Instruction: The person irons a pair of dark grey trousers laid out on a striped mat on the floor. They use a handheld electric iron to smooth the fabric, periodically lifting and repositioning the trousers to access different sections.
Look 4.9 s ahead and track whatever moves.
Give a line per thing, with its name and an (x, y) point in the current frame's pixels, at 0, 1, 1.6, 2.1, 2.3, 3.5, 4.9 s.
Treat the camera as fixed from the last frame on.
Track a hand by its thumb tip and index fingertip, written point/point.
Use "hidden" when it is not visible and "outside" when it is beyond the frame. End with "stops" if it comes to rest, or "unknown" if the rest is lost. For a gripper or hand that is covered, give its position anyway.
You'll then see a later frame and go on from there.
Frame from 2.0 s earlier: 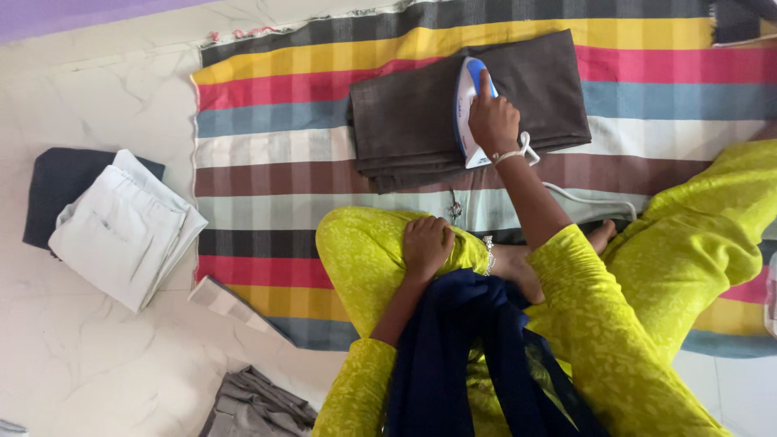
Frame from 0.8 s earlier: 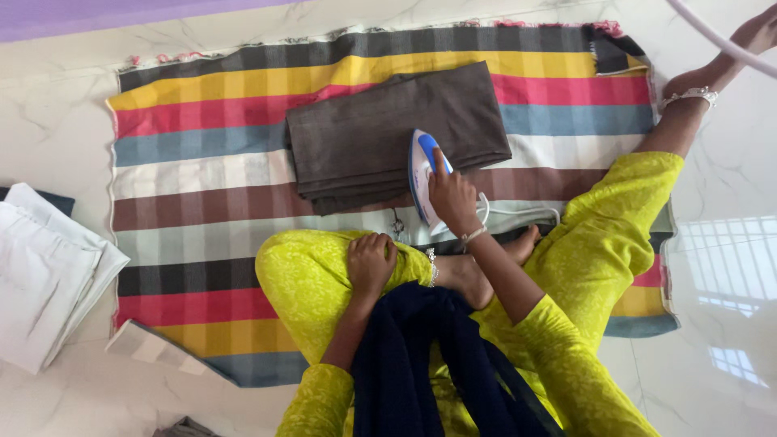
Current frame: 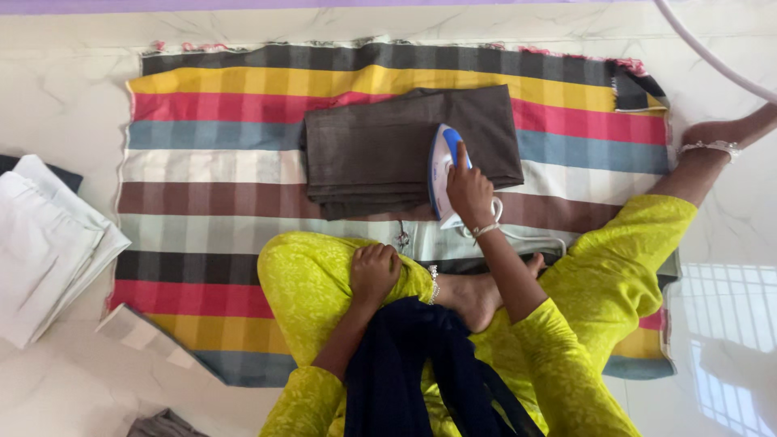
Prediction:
blue and white electric iron: (449, 175) (477, 142) (490, 147) (493, 183) (495, 152) (495, 190) (588, 209)
dark grey trousers: (410, 149) (410, 149) (410, 149) (410, 149) (410, 149) (410, 149) (439, 147)
left hand: (395, 252)/(390, 258) (394, 252)/(389, 254) (394, 256)/(388, 258) (395, 255)/(390, 258) (396, 258)/(392, 261) (362, 209)/(349, 195) (332, 123)/(328, 115)
right hand: (451, 169)/(464, 142) (477, 129)/(496, 104) (490, 136)/(511, 112) (493, 177)/(517, 154) (499, 140)/(520, 119) (497, 184)/(520, 161) (603, 212)/(598, 211)

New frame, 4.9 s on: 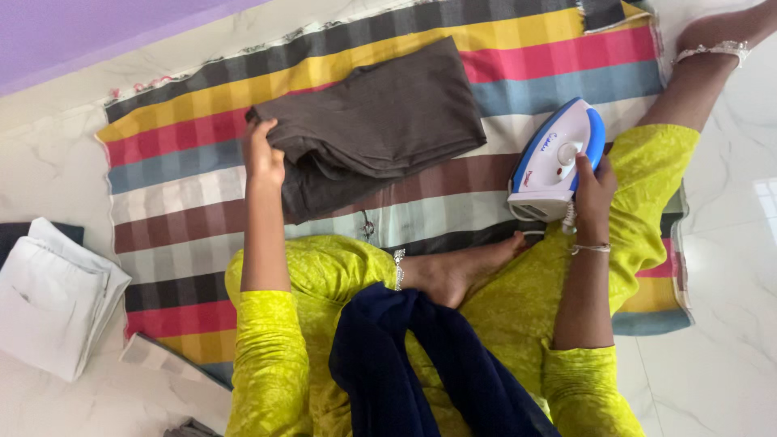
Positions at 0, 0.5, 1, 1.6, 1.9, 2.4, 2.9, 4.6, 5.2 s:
blue and white electric iron: (556, 158) (568, 160) (570, 170) (546, 157) stops
dark grey trousers: (369, 126) (386, 113) (372, 130) (365, 128) (337, 137) (333, 126) (331, 133) (415, 107) (414, 101)
left hand: (272, 121)/(268, 113) (296, 92)/(282, 67) (252, 155)/(258, 152) (325, 129)/(324, 118) (302, 163)/(268, 154) (291, 170)/(280, 161) (310, 163)/(293, 165) (269, 165)/(284, 161) (264, 167)/(299, 157)
right hand: (583, 156)/(581, 154) (593, 164)/(589, 161) (598, 162)/(596, 162) (318, 167)/(292, 112) (320, 102)/(309, 86) (315, 71)/(307, 60) (300, 89)/(289, 76) outside (296, 134)/(294, 128)

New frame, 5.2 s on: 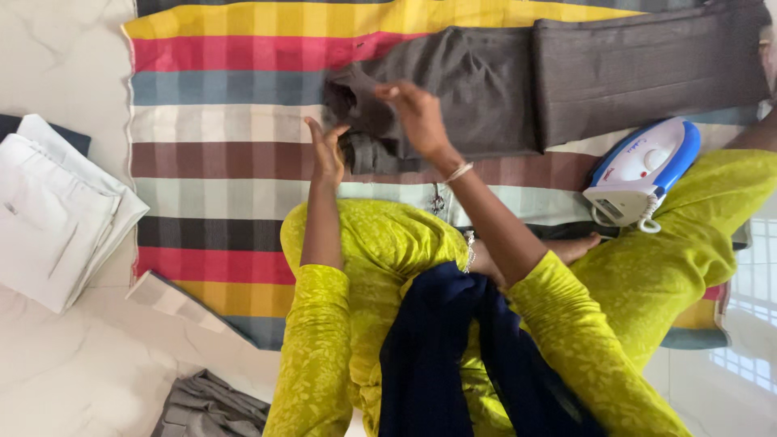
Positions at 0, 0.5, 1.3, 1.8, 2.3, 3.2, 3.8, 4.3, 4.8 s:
blue and white electric iron: (641, 170) (641, 170) (641, 170) (641, 170) (641, 170) (641, 170) (615, 162) (406, 150) (382, 139)
dark grey trousers: (534, 85) (531, 84) (551, 86) outside (358, 67) (525, 88) (512, 85) stops
left hand: (309, 119)/(345, 116) (350, 127)/(356, 116) (373, 74)/(370, 61) outside unknown
right hand: (389, 92)/(383, 84) (370, 106)/(378, 89) (427, 186)/(443, 151) (650, 146)/(593, 106) outside (679, 151)/(692, 149) (623, 155)/(646, 137) (407, 144)/(398, 111) (374, 133)/(365, 103)

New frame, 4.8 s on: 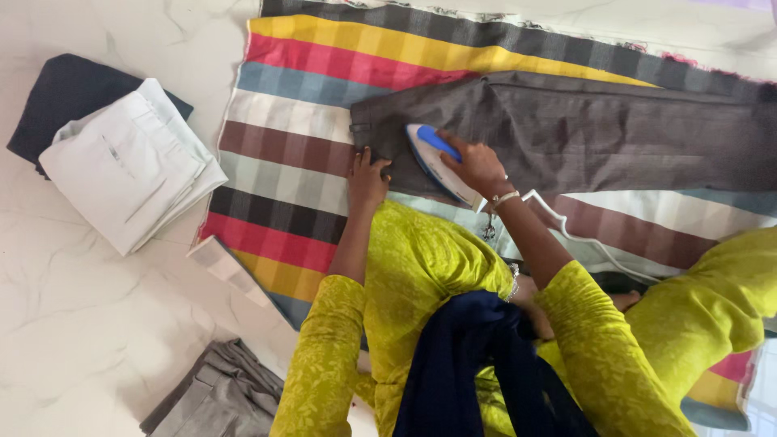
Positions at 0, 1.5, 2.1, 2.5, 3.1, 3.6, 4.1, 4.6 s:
blue and white electric iron: (446, 164) (455, 161) (480, 178) (492, 183) stops
dark grey trousers: (571, 134) (571, 134) (571, 134) (575, 136) (568, 136) (561, 141) (550, 143) (544, 142)
right hand: (439, 159)/(437, 132) (449, 144)/(464, 121) (480, 158)/(494, 135) (583, 103)/(579, 96) (592, 86)/(593, 82) (538, 84)/(539, 84) (522, 86)/(522, 83) (514, 80)/(516, 75)

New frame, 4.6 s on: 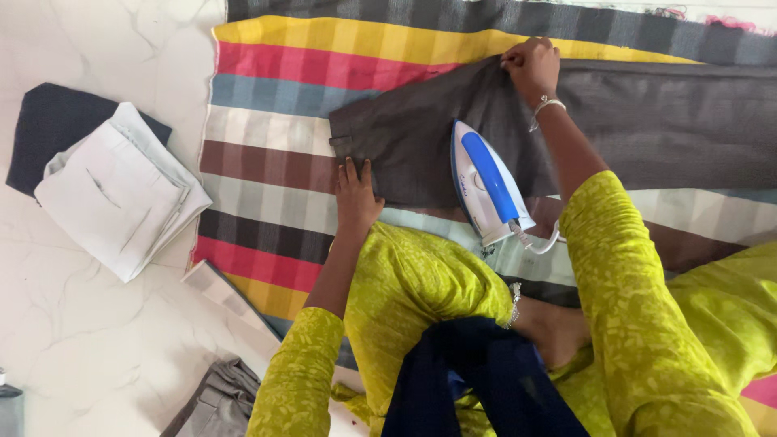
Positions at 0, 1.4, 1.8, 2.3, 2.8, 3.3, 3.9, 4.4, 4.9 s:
blue and white electric iron: (488, 182) (494, 182) (503, 154) (527, 144) (554, 146) (578, 153) (586, 155) (536, 194) (502, 146)
dark grey trousers: (540, 134) (587, 127) stops
left hand: (379, 200)/(366, 160) (396, 167)/(380, 135) (393, 166)/(376, 134) (389, 168)/(373, 137) (387, 172)/(371, 140) (386, 172)/(370, 141) (385, 170)/(369, 140) (376, 191)/(356, 172) (375, 194)/(354, 173)
right hand: (503, 64)/(504, 59) (495, 174)/(501, 142) (505, 142)/(515, 110) (533, 133)/(547, 100) (561, 133)/(578, 102) (588, 142)/(604, 110) (597, 141)/(611, 109) (540, 193)/(535, 161) (494, 138)/(493, 106)

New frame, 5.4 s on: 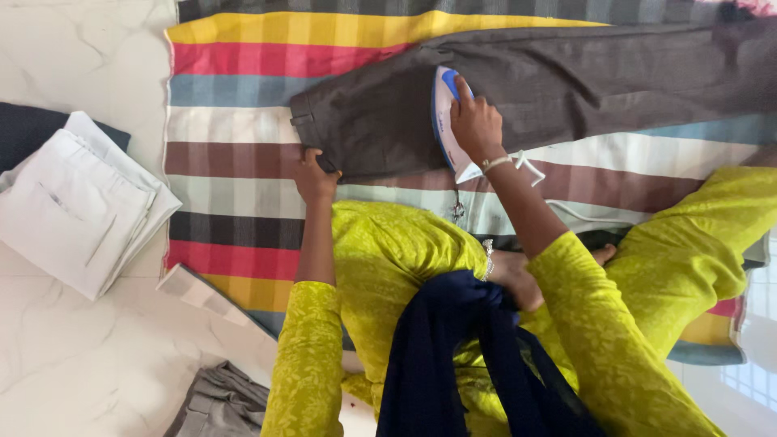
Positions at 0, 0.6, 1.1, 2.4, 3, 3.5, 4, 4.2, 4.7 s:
blue and white electric iron: (456, 121) (459, 123) (478, 140) (506, 161) (506, 161) (506, 161) (506, 161) (506, 161) (500, 155)
dark grey trousers: (534, 87) (534, 87) (534, 87) (534, 87) (554, 79) (547, 75) (537, 80) stops
left hand: (340, 173)/(317, 153) (335, 174)/(313, 153) (334, 174)/(313, 154) (353, 132)/(348, 117) (457, 45)/(454, 39) (450, 25)/(448, 19) (444, 28)/(436, 12) (376, 60)/(359, 49) (329, 153)/(317, 141)
right hand: (453, 107)/(457, 79) (462, 104)/(473, 76) (486, 122)/(498, 94) (581, 85)/(581, 81) (610, 31)/(613, 27) unknown

